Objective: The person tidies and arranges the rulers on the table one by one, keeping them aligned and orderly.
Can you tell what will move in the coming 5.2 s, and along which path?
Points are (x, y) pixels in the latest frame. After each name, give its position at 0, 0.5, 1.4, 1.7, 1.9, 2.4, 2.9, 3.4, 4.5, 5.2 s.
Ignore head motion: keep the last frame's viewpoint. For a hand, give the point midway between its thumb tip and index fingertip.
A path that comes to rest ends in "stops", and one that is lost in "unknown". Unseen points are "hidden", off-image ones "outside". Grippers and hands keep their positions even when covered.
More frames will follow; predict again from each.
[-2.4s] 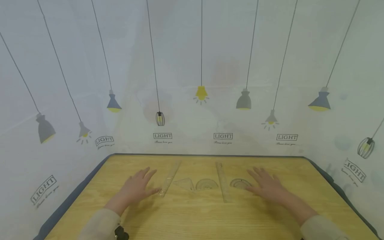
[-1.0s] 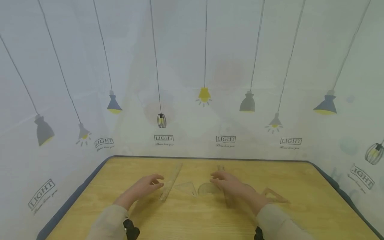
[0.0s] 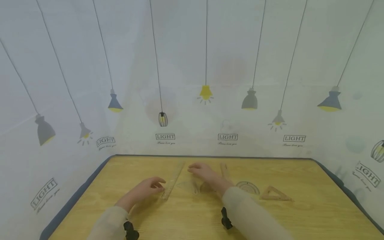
clear straight ruler with stencil holes: (174, 179) (174, 179) (174, 180) (174, 181) (175, 181) (177, 180) (175, 179) (176, 186) (161, 205) (149, 208)
left hand: (167, 182) (166, 190) (165, 191) (165, 192) (165, 192) (167, 191) (170, 194) (173, 203) (159, 226) (145, 228)
right hand: (189, 165) (185, 163) (183, 159) (184, 160) (187, 160) (189, 158) (186, 156) (185, 158) (172, 173) (163, 176)

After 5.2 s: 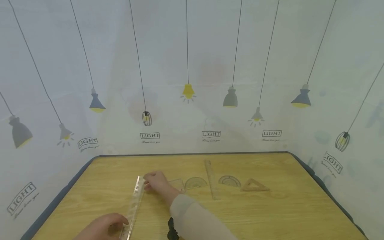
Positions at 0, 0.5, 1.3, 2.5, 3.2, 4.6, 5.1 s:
left hand: (130, 226) (123, 226) (131, 215) (177, 187) (196, 181) (208, 163) (208, 162)
right hand: (148, 174) (145, 177) (149, 175) (189, 177) (211, 189) (214, 191) (217, 192)

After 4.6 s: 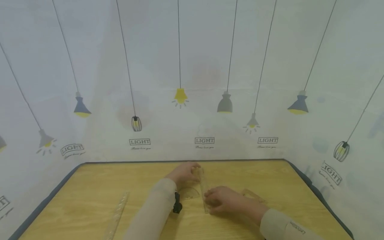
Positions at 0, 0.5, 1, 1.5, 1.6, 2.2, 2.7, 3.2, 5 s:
clear straight ruler: (204, 189) (203, 188) (204, 188) (204, 190) (204, 190) (197, 192) (185, 191) (167, 195) (128, 220)
left hand: (201, 171) (202, 170) (202, 168) (204, 164) (203, 164) (195, 158) (184, 157) (167, 161) (141, 182)
right hand: (207, 203) (210, 204) (210, 200) (208, 203) (208, 203) (201, 200) (189, 199) (173, 205) outside

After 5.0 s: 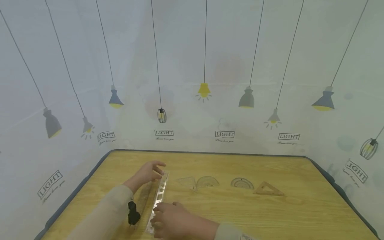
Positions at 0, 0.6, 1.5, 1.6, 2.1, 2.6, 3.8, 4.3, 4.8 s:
left hand: (165, 169) (163, 174) (162, 175) (162, 175) (165, 171) (173, 171) (182, 178) stops
right hand: (155, 229) (154, 228) (153, 227) (153, 227) (158, 214) (174, 193) (195, 182) stops

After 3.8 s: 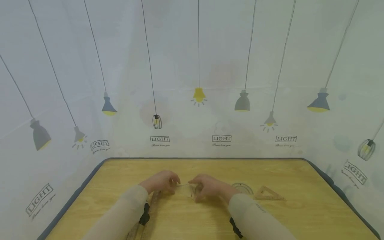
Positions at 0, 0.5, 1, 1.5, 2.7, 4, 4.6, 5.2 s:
clear triangle set square: (185, 189) (186, 190) (186, 190) (186, 191) (184, 193) (178, 223) (174, 232) (173, 236)
left hand: (179, 185) (180, 185) (181, 185) (180, 184) (179, 189) (173, 215) (167, 224) (166, 229)
right hand: (193, 188) (193, 187) (193, 187) (191, 187) (190, 189) (184, 215) (180, 220) (179, 223)

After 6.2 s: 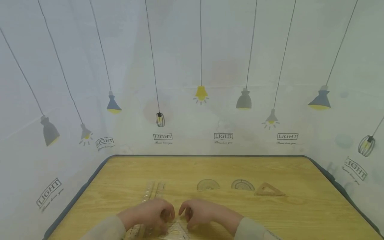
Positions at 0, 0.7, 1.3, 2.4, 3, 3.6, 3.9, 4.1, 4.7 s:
left hand: (172, 220) (191, 211) (210, 204) (250, 194) (257, 190) stops
right hand: (186, 217) (205, 206) (229, 200) (265, 188) (274, 190) stops

